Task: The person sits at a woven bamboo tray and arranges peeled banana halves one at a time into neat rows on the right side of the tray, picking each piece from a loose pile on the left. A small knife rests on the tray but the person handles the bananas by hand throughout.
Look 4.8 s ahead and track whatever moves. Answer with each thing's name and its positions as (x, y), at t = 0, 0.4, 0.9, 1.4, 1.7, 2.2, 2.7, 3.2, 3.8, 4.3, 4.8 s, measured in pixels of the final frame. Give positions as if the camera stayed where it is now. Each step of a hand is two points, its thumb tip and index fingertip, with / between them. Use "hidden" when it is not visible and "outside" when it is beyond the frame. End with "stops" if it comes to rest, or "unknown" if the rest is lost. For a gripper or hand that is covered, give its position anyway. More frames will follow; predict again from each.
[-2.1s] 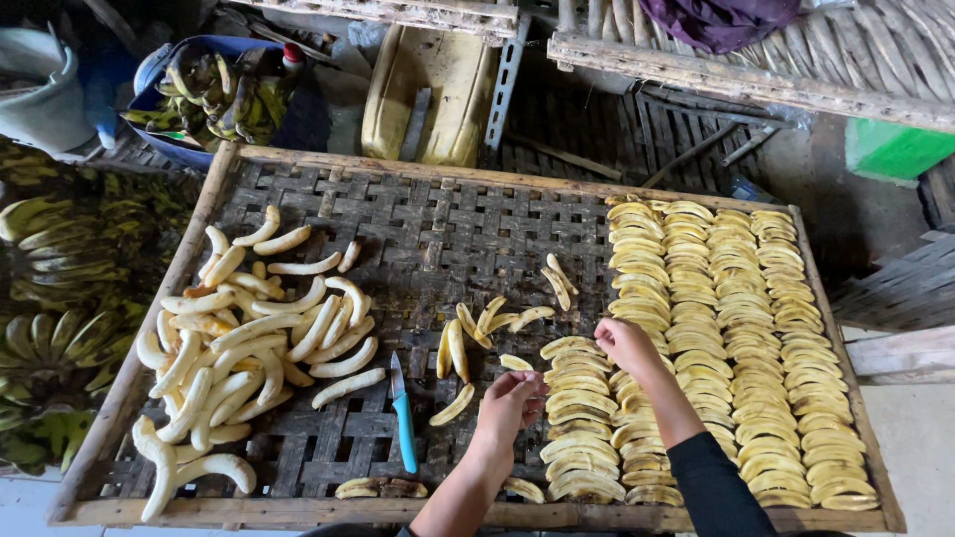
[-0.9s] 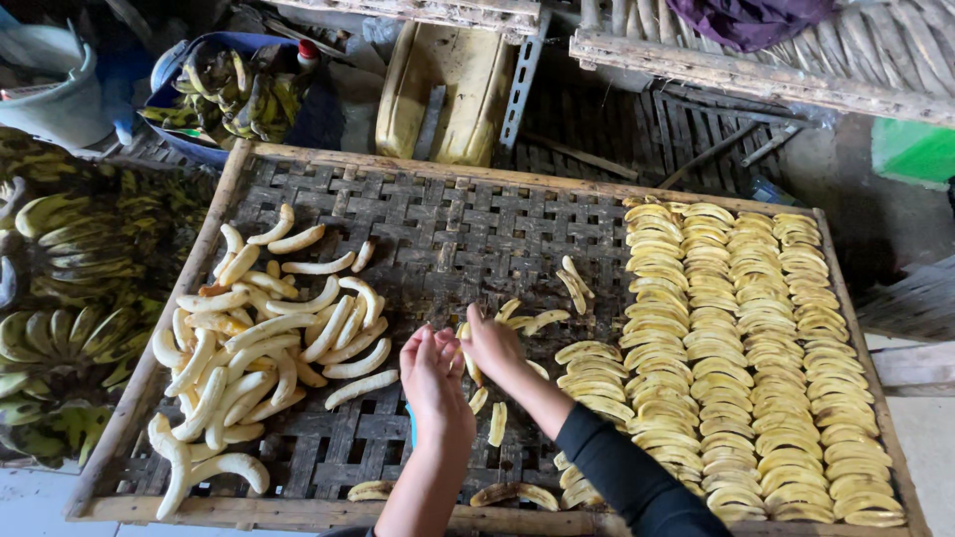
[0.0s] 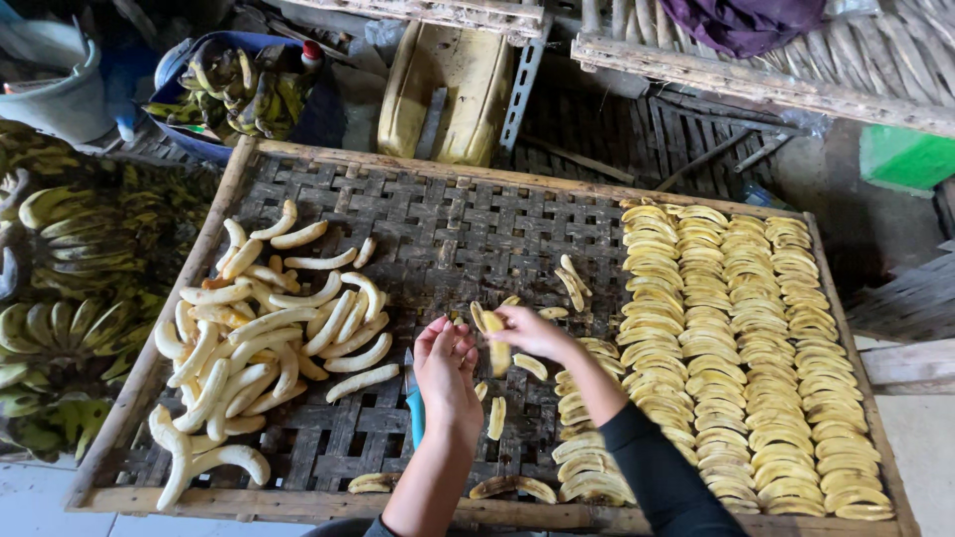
yellow banana slice: (497, 343) (592, 327) (582, 336) stops
pale banana slice: (570, 291) (570, 291) (570, 291) (566, 281) (563, 281) (592, 285) (544, 405) (556, 480) (525, 423) (634, 329) (648, 355)
left hand: (446, 328)/(443, 323) (455, 326)/(452, 322) (454, 331)/(454, 327) (456, 331)/(456, 328) (445, 331)/(445, 328) (453, 332)/(455, 329) (467, 323)/(468, 326) (485, 329)/(485, 334) (499, 336)/(500, 334) (553, 332)/(530, 315) (555, 367)/(534, 330)
right hand: (488, 335)/(481, 322) (570, 327)/(561, 317) (567, 331)/(564, 325) (562, 282)/(578, 271) (560, 284)/(573, 273) (583, 279)/(584, 277) (539, 400)/(546, 409) (553, 471)/(550, 469) (521, 427)/(519, 420) (637, 336)/(631, 329) (654, 364)/(651, 353)

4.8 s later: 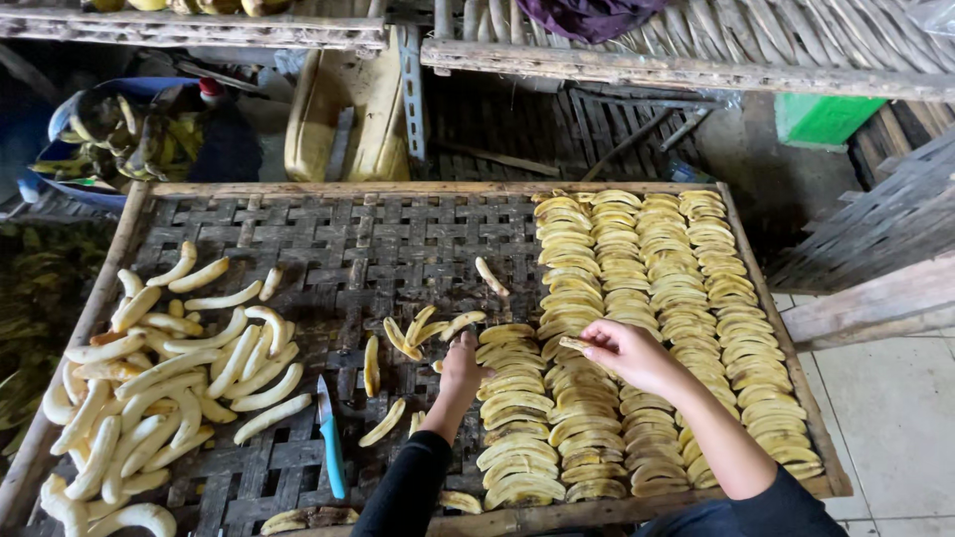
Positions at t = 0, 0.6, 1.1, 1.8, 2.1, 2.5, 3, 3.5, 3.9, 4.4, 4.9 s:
yellow banana slice: (507, 331) (507, 334) (441, 397) (462, 384) (460, 384) (465, 397) (501, 311) (503, 326) (503, 327) hidden hidden
pale banana slice: (576, 345) (567, 340) (491, 333) (501, 336) stops
left hand: (499, 369)/(474, 336) (503, 339)/(495, 337) (431, 386)/(425, 381) (455, 387)/(450, 379) (455, 387)/(448, 378) (451, 366)/(447, 359) (445, 364)/(429, 345) (445, 366)/(437, 351) (445, 364)/(437, 350) (427, 349)/(421, 337) (436, 356)/(430, 342)
right hand: (585, 353)/(583, 343) (576, 348)/(574, 338) (499, 345)/(497, 336) (497, 331)/(491, 322) (505, 338)/(504, 329) (464, 374)/(449, 378) (503, 315)/(501, 310) (498, 328)/(494, 322) (511, 323)/(509, 316) (468, 344)/(462, 326) (483, 318)/(471, 309)

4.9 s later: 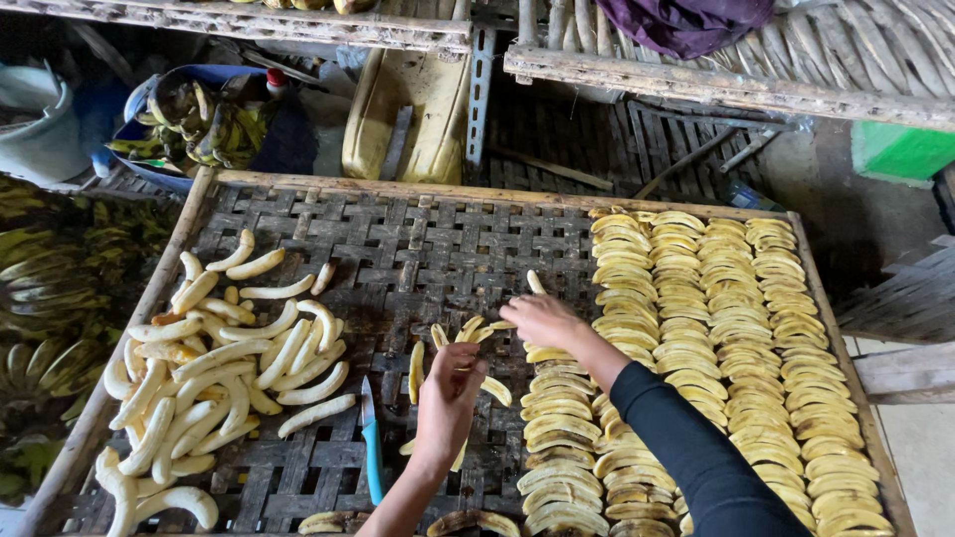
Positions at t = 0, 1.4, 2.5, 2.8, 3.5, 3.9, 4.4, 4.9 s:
curved pale banana slice: (504, 324) (559, 328) (566, 332) stops
narrow browned banana slice: (536, 283) (536, 283) (539, 267) (549, 291) (562, 318) stops
short yellow banana slice: (470, 327) (470, 327) (470, 327) (470, 327) (470, 327) (470, 327) (465, 340) (567, 304)
left hand: (483, 367)/(477, 352) (465, 352)/(461, 340) (491, 380)/(486, 371) (493, 384)/(488, 374) (493, 387)/(488, 376) (490, 378)/(485, 367) (470, 364)/(466, 354) (498, 385)/(491, 376)
right hand: (524, 328)/(512, 318) (562, 329)/(555, 322) (536, 288)/(541, 266) (542, 290)/(552, 262) (565, 326)/(556, 317) (557, 312)/(551, 304) (476, 356)/(471, 348) (569, 309)/(572, 304)

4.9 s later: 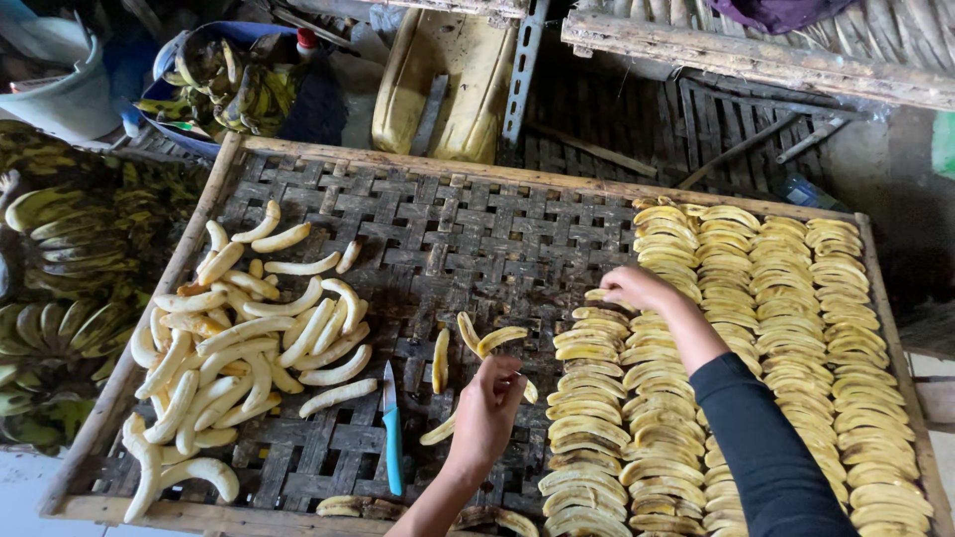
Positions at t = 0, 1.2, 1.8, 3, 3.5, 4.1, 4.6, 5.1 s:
small yellow banana slice: (501, 337) (502, 330) (603, 294) stops
curved yellow banana slice: (469, 333) (469, 333) (469, 333) (605, 283) stops
thin yellow banana slice: (440, 361) (440, 361) (440, 361) (440, 361) (503, 313) (559, 270) (601, 271) (603, 271)
left hand: (524, 377)/(517, 366) (489, 347)/(488, 335) (494, 348)/(490, 338) (512, 357)/(507, 343) (481, 335)/(479, 327) (489, 345)/(487, 339) stops
right hand: (600, 299)/(603, 293) (511, 336)/(510, 326) (602, 286)/(601, 281) (620, 282)/(616, 276) (437, 357)/(440, 354) (566, 265)/(566, 269) (606, 266)/(608, 263) (451, 415)/(453, 407)

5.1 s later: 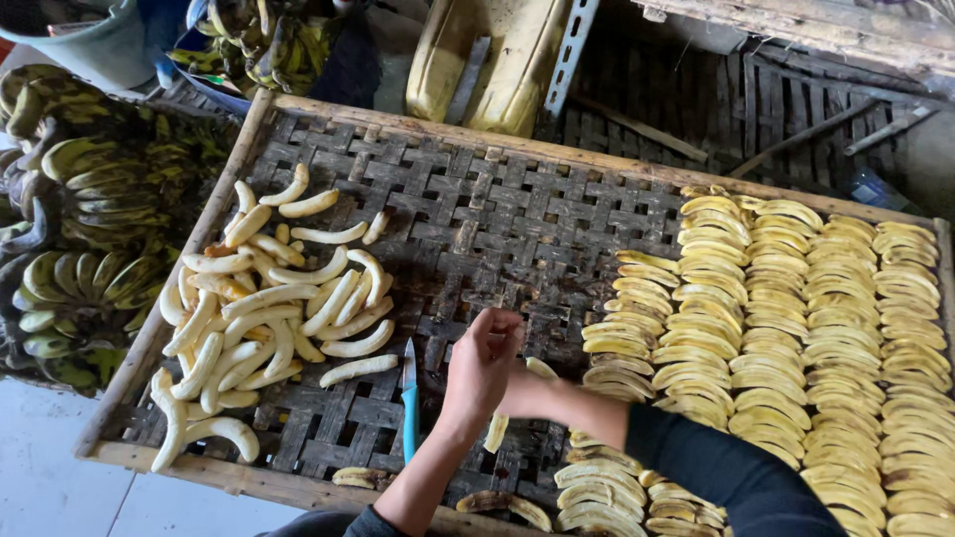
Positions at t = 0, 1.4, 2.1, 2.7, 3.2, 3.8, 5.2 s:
short pale banana slice: (540, 368) (540, 368) (540, 368) (555, 336) (653, 244) (644, 249) (644, 249)
short straight banana slice: (495, 431) (495, 431) (495, 431) (495, 431) (495, 431) (495, 431) (586, 248)
left hand: (518, 332)/(516, 321) (519, 334)/(517, 329) (518, 334)/(517, 328) (517, 340)/(516, 331) (516, 348)/(513, 340) (500, 328)/(501, 320) (457, 290)/(458, 282)
right hand: (470, 392)/(473, 385) (658, 241)/(657, 237) (537, 358)/(548, 348) (554, 335)/(551, 327) (643, 246)/(644, 238) (590, 272)/(583, 270) (595, 248)/(598, 244)

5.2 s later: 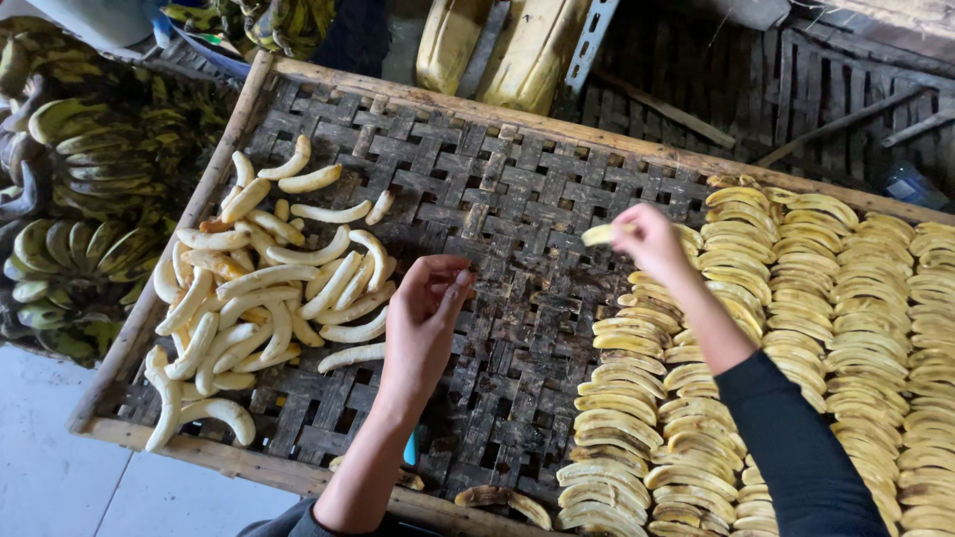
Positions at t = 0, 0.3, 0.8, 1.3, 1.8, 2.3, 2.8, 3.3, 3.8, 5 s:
short straight banana slice: (604, 234) (649, 221) stops
dark bruised banana slice: (504, 498) (504, 498) (504, 498) (504, 498) (492, 495) (498, 480) (659, 224) (666, 210) (666, 215) (612, 224)
left hand: (466, 274)/(467, 266) (464, 279)/(466, 269) (466, 282)/(468, 271) (488, 283)/(489, 273) (506, 279)/(506, 269) (518, 278)/(518, 267) (510, 285)/(514, 275) (505, 297)/(504, 291) (506, 310)/(506, 302) (458, 263)/(461, 249)
right hand: (611, 233)/(614, 228) (654, 215)/(658, 208) (658, 216)/(660, 212) (515, 482)/(524, 465) (531, 502)/(531, 483) (531, 466)/(528, 455) (667, 224)/(666, 212) (689, 202)/(687, 195) (695, 216)/(696, 203) (374, 469)/(382, 453)

